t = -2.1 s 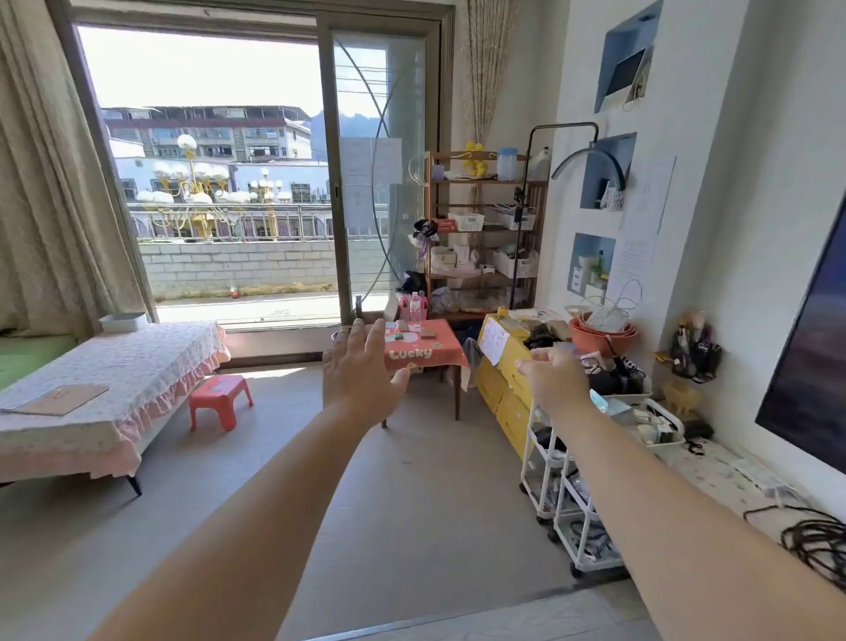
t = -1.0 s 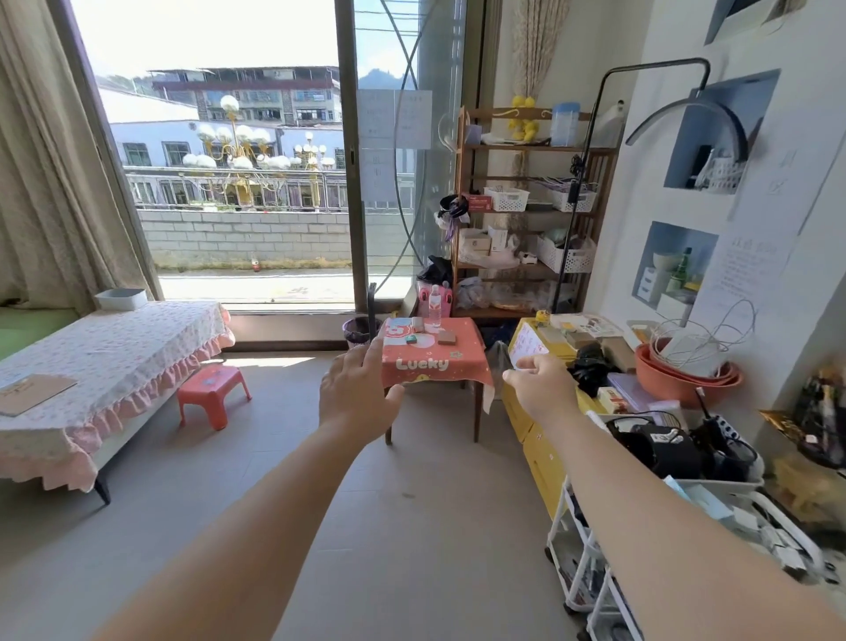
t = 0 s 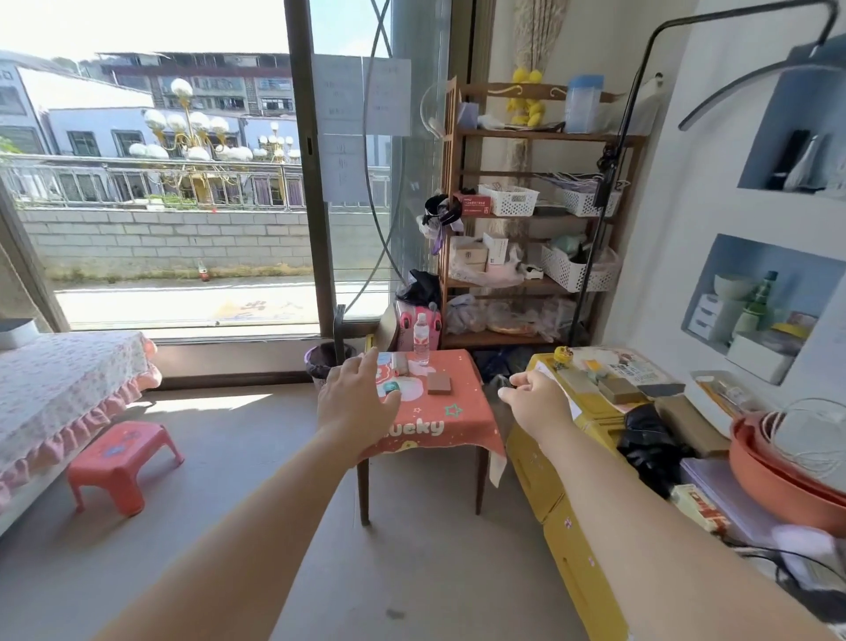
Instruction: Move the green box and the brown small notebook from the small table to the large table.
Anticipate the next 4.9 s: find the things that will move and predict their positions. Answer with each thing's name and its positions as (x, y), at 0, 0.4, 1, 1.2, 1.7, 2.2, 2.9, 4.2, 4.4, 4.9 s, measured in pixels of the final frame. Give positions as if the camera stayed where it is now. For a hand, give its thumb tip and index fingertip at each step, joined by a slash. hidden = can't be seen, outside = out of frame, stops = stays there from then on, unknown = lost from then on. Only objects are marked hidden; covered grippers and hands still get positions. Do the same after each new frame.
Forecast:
small green box: (390, 387) (390, 387) (390, 387) (390, 387) (390, 387) (390, 387) (390, 387) (397, 374) (391, 360) (363, 326)
small brown notebook: (439, 383) (439, 383) (439, 383) (439, 383) (439, 383) (439, 383) (439, 383) (428, 374) (419, 357) (389, 322)
left hand: (396, 386)/(371, 342) (421, 320)/(400, 295) (414, 302)/(397, 286) (402, 301)/(387, 288) (393, 303)/(383, 295) (399, 328)/(391, 326) (395, 372)/(386, 371) (400, 367)/(393, 373) (393, 351)/(385, 359) (362, 317)/(357, 324)
right hand: (502, 386)/(509, 378) (490, 321)/(494, 318) (470, 305)/(473, 305) (454, 302)/(458, 303) (438, 305)/(442, 307) (437, 327)/(439, 329) (436, 374)/(446, 375) (430, 369)/(437, 367) (421, 352)/(428, 350) (392, 315)/(395, 313)

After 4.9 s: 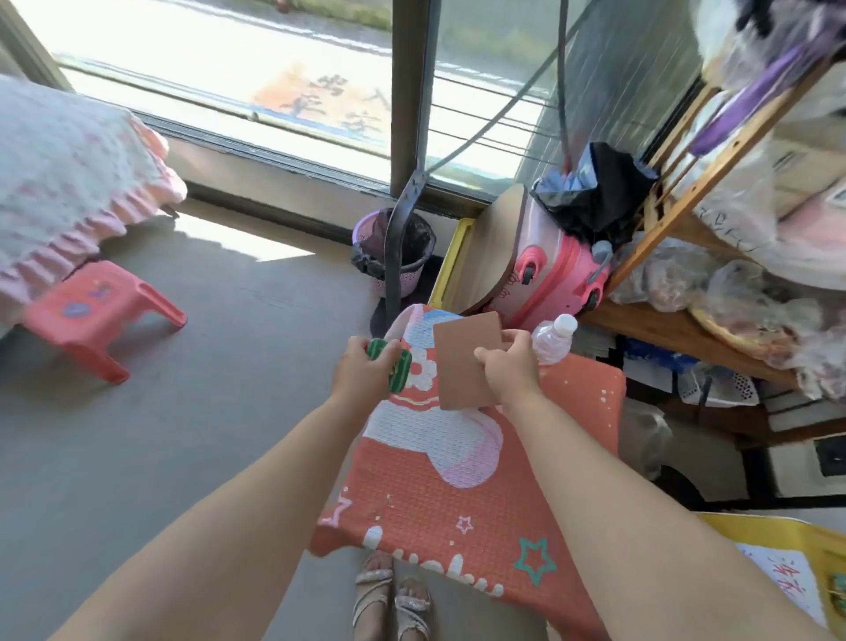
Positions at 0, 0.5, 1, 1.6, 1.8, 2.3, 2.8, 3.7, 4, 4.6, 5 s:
small green box: (391, 366) (158, 392) outside outside outside outside outside outside outside outside outside
small brown notebook: (467, 361) (256, 339) outside outside outside outside outside outside outside outside outside
left hand: (396, 338)/(381, 349) (138, 362)/(136, 377) outside outside outside outside outside outside outside outside outside
right hand: (481, 348)/(496, 332) (263, 320)/(276, 291) outside outside outside outside outside outside outside outside outside

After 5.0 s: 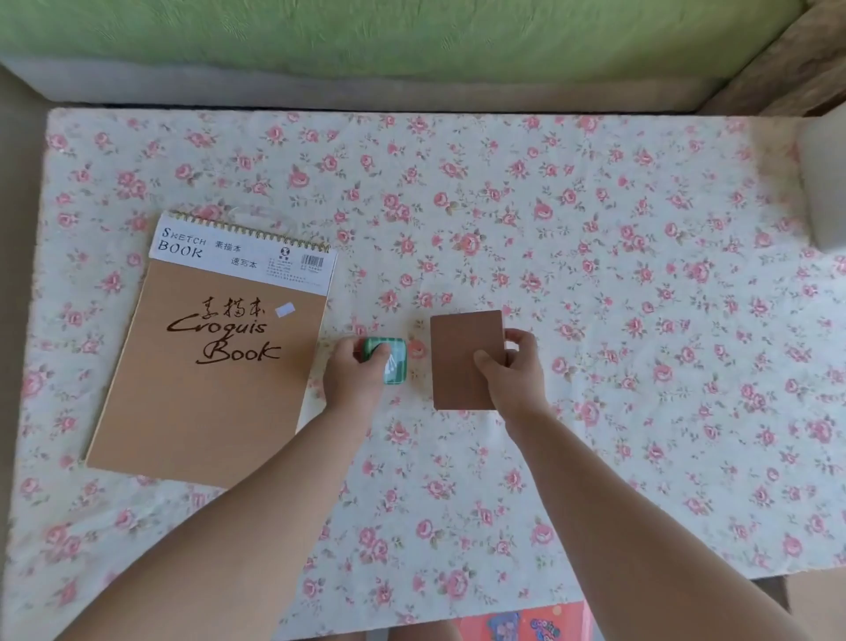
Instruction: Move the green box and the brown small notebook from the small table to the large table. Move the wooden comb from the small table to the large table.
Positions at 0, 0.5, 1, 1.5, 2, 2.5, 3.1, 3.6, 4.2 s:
left hand: (384, 343)/(373, 342) (377, 343)/(357, 346) (373, 346)/(354, 359) (380, 337)/(354, 344) (534, 436)/(481, 410) unknown
right hand: (482, 353)/(498, 335) (484, 353)/(503, 337) (486, 360)/(503, 347) (524, 362)/(542, 342) (817, 580)/(799, 502) unknown

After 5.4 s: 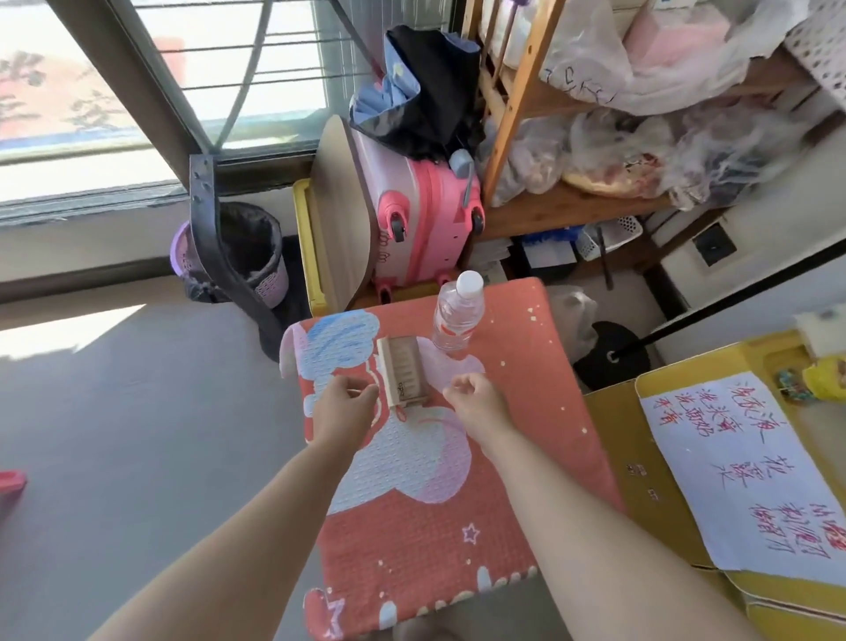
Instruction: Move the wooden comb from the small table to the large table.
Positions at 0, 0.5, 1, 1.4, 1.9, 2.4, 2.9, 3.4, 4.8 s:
wooden comb with red loop: (400, 371) (403, 372) (404, 373) (376, 340) (231, 375) outside outside hidden outside
left hand: (371, 382)/(371, 383) (385, 364)/(379, 367) (390, 366)/(387, 372) (353, 335)/(354, 348) (189, 390)/(198, 394) outside unknown
right hand: (445, 388)/(446, 383) (413, 364)/(425, 351) (411, 365)/(414, 356) (384, 332)/(392, 315) (228, 364)/(247, 332) outside unknown

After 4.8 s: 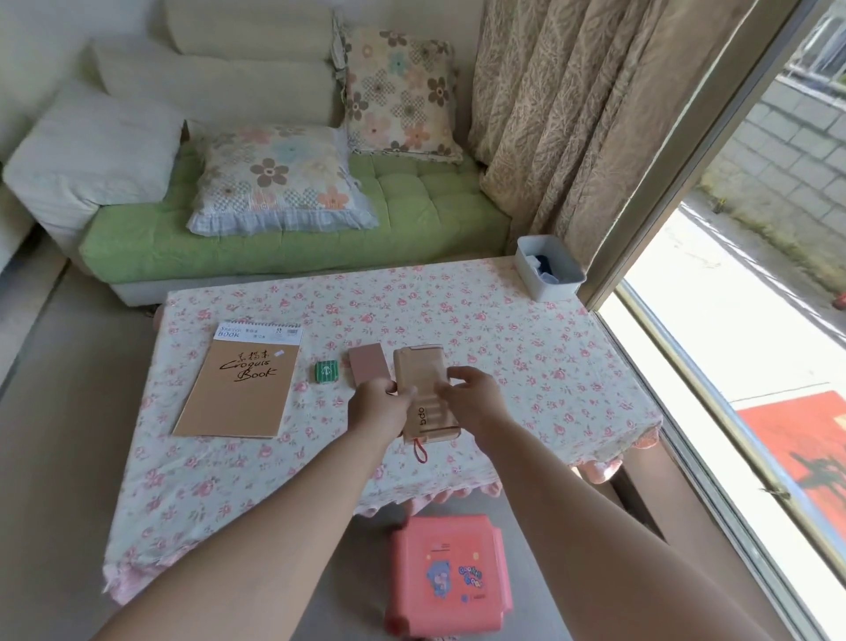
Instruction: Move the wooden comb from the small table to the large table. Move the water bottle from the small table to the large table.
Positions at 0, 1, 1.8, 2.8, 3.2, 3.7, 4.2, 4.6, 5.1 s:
wooden comb with red loop: (426, 391) (429, 351) (420, 352) (415, 350) (415, 350) (415, 350) hidden hidden hidden
left hand: (414, 385)/(410, 393) (421, 344)/(419, 353) (412, 351)/(414, 354) (425, 320)/(416, 319) (479, 329)/(468, 322) (531, 447)/(533, 424) outside unknown
right hand: (440, 381)/(446, 366) (437, 344)/(439, 339) (428, 348)/(430, 344) (461, 313)/(461, 308) (509, 326)/(511, 317) (580, 483)/(592, 473) outside unknown

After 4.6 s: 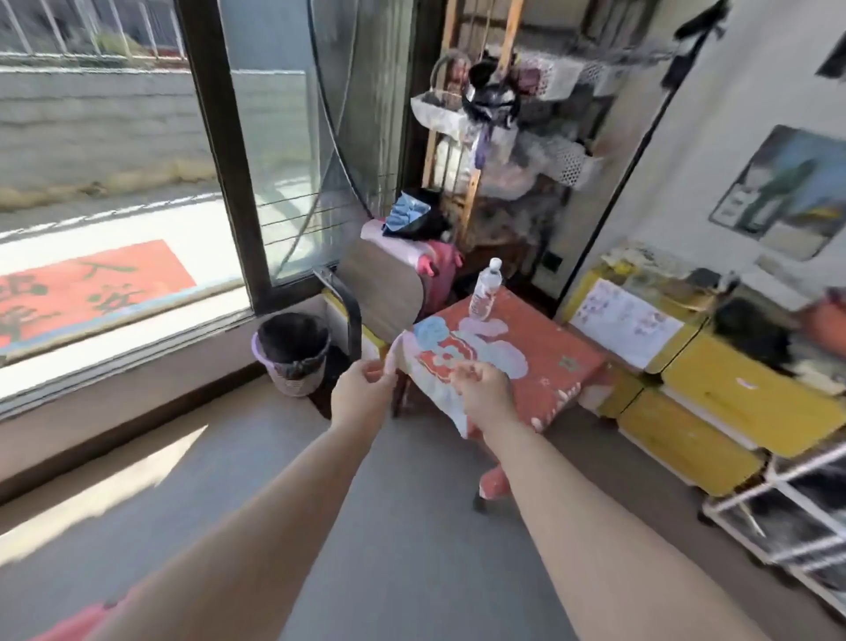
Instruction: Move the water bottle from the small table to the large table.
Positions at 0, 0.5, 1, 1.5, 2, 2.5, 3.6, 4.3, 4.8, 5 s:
clear plastic water bottle: (485, 291) (485, 291) (485, 291) (485, 291) (485, 291) (485, 291) (507, 240) (509, 219) (531, 263) (543, 295)
left hand: (392, 367)/(383, 359) (562, 380)/(544, 369) (570, 302)/(555, 298) (558, 282)/(541, 282) (536, 286)/(519, 290) (507, 305)/(479, 304) (534, 255)/(511, 251) (538, 241)/(509, 235) (569, 270)/(524, 279) (560, 302)/(527, 314)
right hand: (457, 368)/(452, 365) (620, 381)/(612, 375) (608, 298)/(602, 296) (590, 268)/(582, 267) (555, 269)/(547, 268) (504, 290)/(499, 274) (523, 243)/(505, 228) (542, 219)/(513, 207) (571, 266)/(538, 253) (595, 295)/(570, 278)

